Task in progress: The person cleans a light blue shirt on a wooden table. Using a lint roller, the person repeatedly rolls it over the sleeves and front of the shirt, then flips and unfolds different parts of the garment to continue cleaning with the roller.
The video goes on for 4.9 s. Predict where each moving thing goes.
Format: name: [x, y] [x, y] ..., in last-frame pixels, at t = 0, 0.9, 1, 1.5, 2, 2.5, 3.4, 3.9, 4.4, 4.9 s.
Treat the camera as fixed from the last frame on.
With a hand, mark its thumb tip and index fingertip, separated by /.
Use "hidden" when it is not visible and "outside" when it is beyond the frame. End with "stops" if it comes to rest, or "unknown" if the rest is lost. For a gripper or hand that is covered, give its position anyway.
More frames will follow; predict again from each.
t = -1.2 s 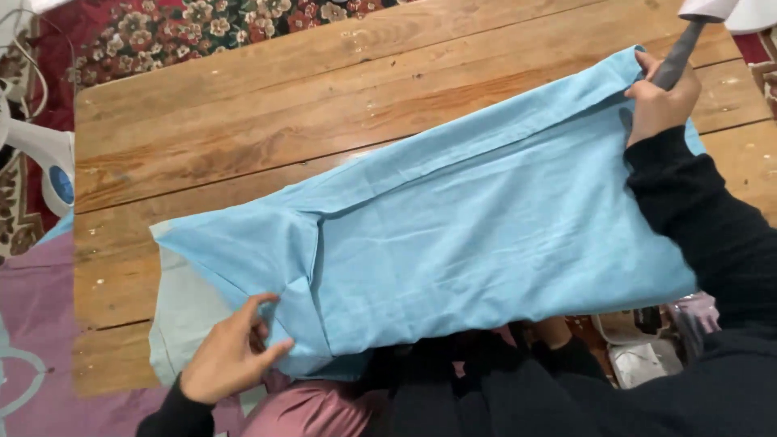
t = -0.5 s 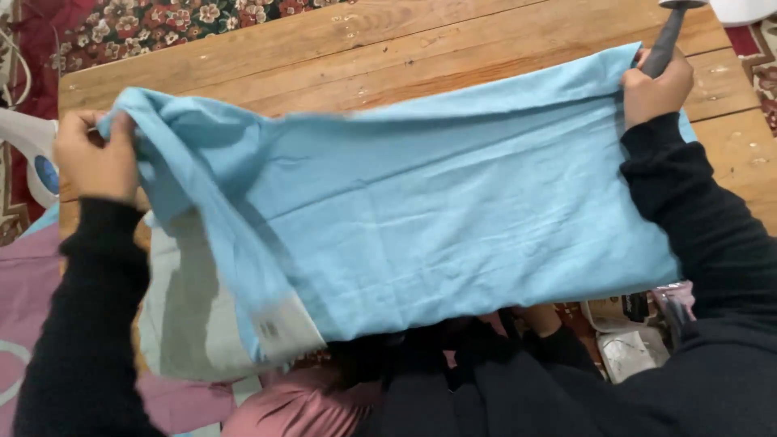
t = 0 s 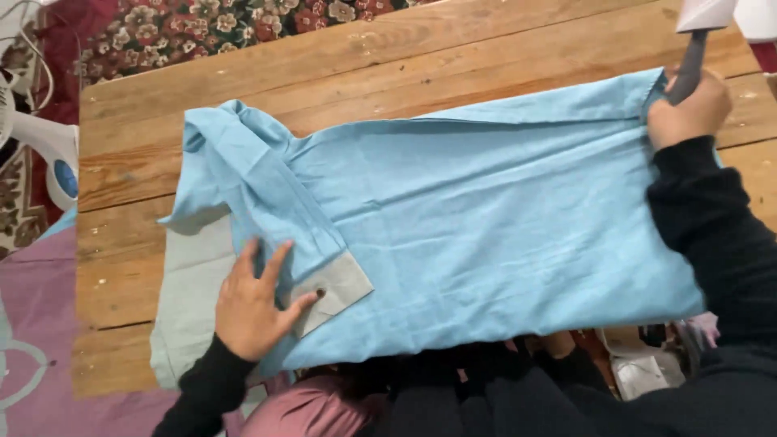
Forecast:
light blue shirt: [437, 231] [417, 221] [412, 219] [434, 219] [428, 220] [447, 208] stops
lint roller with gray handle: [699, 33] [701, 50] [690, 53] [725, 70] [626, 68] [397, 145] [343, 288] [280, 281] [246, 244] [245, 206]
left hand: [312, 294]/[286, 245] [260, 238]/[225, 207] [253, 231]/[222, 200] [259, 210]/[239, 177] [263, 190]/[244, 160] [228, 187]/[206, 166] [217, 206]/[214, 187] [194, 197]/[197, 180] [140, 185]/[148, 176] [109, 193]/[149, 172]
right hand: [667, 88]/[669, 79] [685, 89]/[703, 90] [667, 85]/[692, 88] [684, 73]/[710, 68] [574, 98]/[580, 75] [436, 160]/[446, 155] [386, 261]/[368, 260] [322, 267]/[315, 260] [297, 244]/[294, 238] [293, 210]/[298, 208]

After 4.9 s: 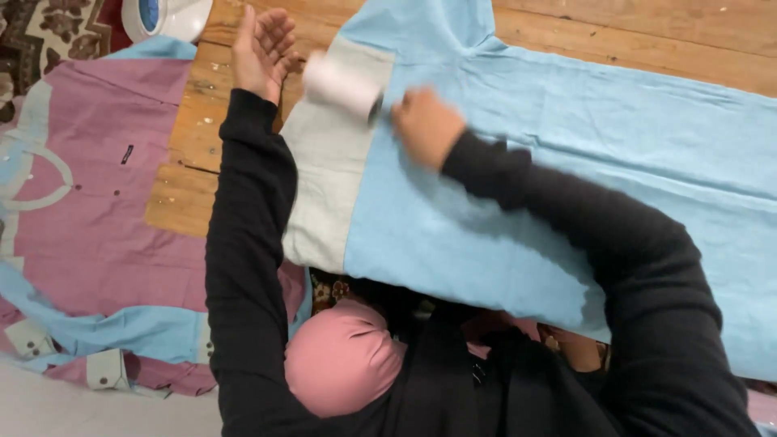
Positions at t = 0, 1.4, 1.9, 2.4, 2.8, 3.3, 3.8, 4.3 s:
lint roller with gray handle: [358, 95] [590, 84] [611, 173] [651, 253] [686, 134] [695, 298] [765, 114] [764, 299]
left hand: [245, 16]/[282, 15] [379, 87]/[368, 40] [380, 84]/[366, 38] [375, 81]/[365, 37] stops
right hand: [402, 119]/[407, 121] [632, 122]/[619, 105] [674, 200]/[659, 174] [717, 265]/[691, 244] [742, 162]/[729, 141] [756, 332]/[736, 296] outside outside

